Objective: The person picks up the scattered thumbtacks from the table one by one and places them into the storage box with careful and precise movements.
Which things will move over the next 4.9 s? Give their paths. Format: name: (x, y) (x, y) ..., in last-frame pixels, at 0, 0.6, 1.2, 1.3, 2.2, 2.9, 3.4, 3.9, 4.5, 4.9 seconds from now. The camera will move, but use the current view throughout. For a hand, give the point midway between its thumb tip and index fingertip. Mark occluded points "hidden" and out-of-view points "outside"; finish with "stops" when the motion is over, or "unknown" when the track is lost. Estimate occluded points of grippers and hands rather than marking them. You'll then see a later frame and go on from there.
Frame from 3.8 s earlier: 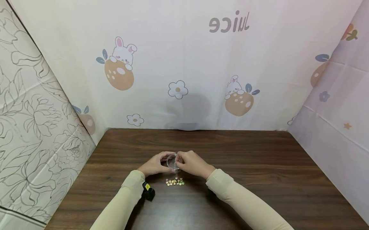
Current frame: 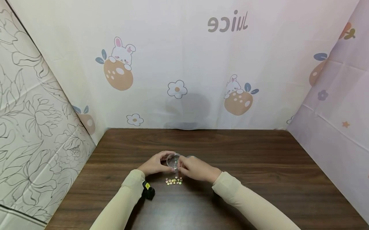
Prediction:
gold thumbtack: (179, 168) (177, 162) (177, 160) (176, 161) (173, 164) stops
right hand: (184, 170) (182, 165) (181, 162) (180, 162) (184, 172) (185, 177) (185, 178) (185, 177) (185, 175) (186, 173)

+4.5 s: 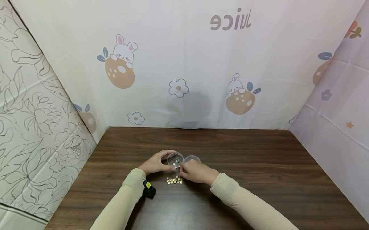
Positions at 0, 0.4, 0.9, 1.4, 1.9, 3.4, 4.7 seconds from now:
gold thumbtack: (180, 174) (181, 171) (179, 163) (177, 160) (177, 159) (178, 163) (178, 163)
right hand: (186, 174) (187, 172) (185, 165) (182, 162) (182, 162) (187, 177) (188, 177)

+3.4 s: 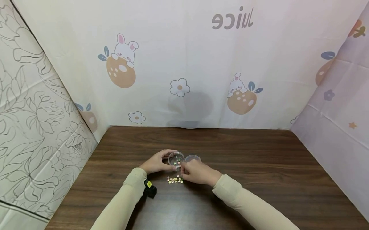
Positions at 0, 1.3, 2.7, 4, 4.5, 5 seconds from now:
gold thumbtack: (182, 178) (182, 176) (178, 161) stops
right hand: (187, 176) (189, 176) (182, 162) (183, 157) (184, 167) (187, 178)

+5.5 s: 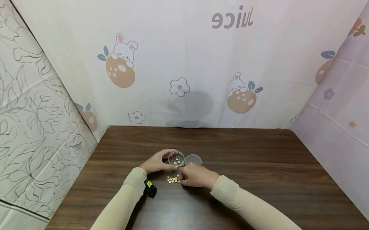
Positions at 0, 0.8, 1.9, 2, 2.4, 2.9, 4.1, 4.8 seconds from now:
gold thumbtack: (181, 181) (181, 180) (179, 163) (178, 161) (176, 158) (174, 157) hidden hidden
right hand: (187, 183) (188, 181) (183, 165) (183, 163) (182, 160) (179, 159) (183, 165) (185, 178)

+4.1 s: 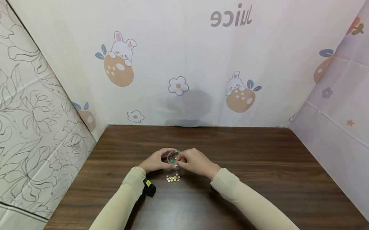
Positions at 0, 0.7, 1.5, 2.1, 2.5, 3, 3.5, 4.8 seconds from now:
gold thumbtack: (179, 177) (179, 177) (179, 175) (179, 170) (179, 165) (176, 157) (174, 156) (173, 158)
right hand: (182, 165) (185, 178) (185, 175) (185, 171) (184, 167) (181, 158) (179, 155) (183, 169)

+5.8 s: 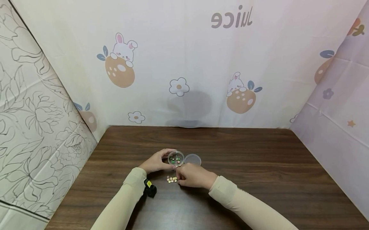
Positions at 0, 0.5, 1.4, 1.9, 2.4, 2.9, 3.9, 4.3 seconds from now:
gold thumbtack: (178, 181) (179, 180) (180, 166) (179, 158) (177, 158) hidden hidden hidden
right hand: (185, 183) (185, 181) (185, 168) (184, 160) (182, 160) (183, 159) (183, 175) (183, 177)

